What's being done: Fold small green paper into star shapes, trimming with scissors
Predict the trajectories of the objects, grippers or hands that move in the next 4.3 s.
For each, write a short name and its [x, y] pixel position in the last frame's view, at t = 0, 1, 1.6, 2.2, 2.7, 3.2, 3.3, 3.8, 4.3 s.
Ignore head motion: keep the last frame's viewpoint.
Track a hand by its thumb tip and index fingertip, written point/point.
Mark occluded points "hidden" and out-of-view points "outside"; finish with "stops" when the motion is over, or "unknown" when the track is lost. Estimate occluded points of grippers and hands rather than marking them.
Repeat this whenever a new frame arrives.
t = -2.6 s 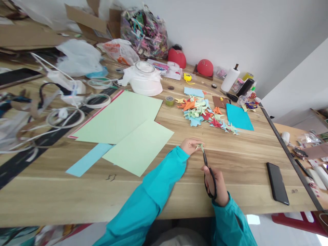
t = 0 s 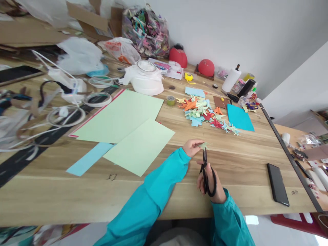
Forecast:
black scissors: [207, 174] [208, 176] [208, 175] [208, 175] [208, 175] [207, 175] [207, 175] [212, 178] [232, 159]
small green paper star: [203, 146] [201, 147] [202, 147] [202, 147] [202, 147] [202, 147] [202, 147] [200, 141] [200, 138]
left hand: [203, 148]/[207, 143] [203, 146]/[204, 143] [204, 147]/[204, 143] [204, 146]/[204, 143] [203, 146]/[204, 143] [204, 146]/[204, 143] [204, 146]/[204, 143] [200, 140]/[202, 137] [201, 145]/[201, 136]
right hand: [208, 164]/[198, 161] [210, 169]/[200, 165] [208, 169]/[199, 167] [208, 169]/[199, 167] [209, 169]/[199, 167] [208, 168]/[199, 168] [208, 168]/[199, 168] [210, 170]/[205, 168] [230, 160]/[232, 157]

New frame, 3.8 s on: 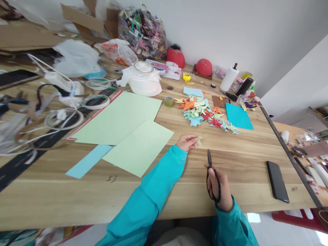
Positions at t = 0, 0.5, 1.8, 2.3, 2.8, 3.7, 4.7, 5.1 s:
black scissors: [212, 176] [231, 158] [234, 156] stops
left hand: [199, 139]/[200, 137] [199, 145]/[200, 136] [202, 149]/[199, 142] [204, 148]/[201, 142] [203, 146]/[201, 141] stops
right hand: [210, 168]/[204, 167] [230, 158]/[232, 155] [201, 145]/[199, 145] stops

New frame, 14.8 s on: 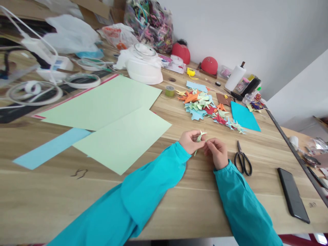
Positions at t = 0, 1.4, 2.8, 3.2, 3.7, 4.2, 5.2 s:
left hand: [207, 144]/[207, 135] [208, 144]/[206, 136] [207, 141]/[205, 134] [207, 142]/[206, 135] [207, 143]/[205, 135] [205, 138]/[202, 131] [198, 129]/[201, 133]
right hand: [207, 141]/[206, 146] [207, 140]/[206, 144] [208, 138]/[206, 141] [206, 140]/[206, 144] [209, 138]/[207, 143] [201, 145]/[202, 146] [213, 138]/[213, 138]

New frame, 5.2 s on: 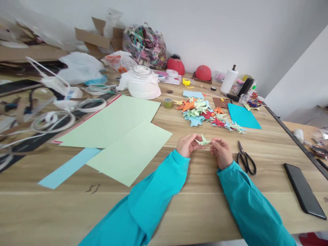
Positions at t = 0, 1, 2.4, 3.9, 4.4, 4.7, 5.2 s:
small green paper star: [204, 141] [206, 150] [199, 146] [196, 148] stops
left hand: [197, 134]/[200, 138] [210, 155]/[212, 147] [206, 148]/[203, 145] stops
right hand: [212, 140]/[213, 140] [210, 142]/[210, 140] [205, 146]/[204, 146] stops

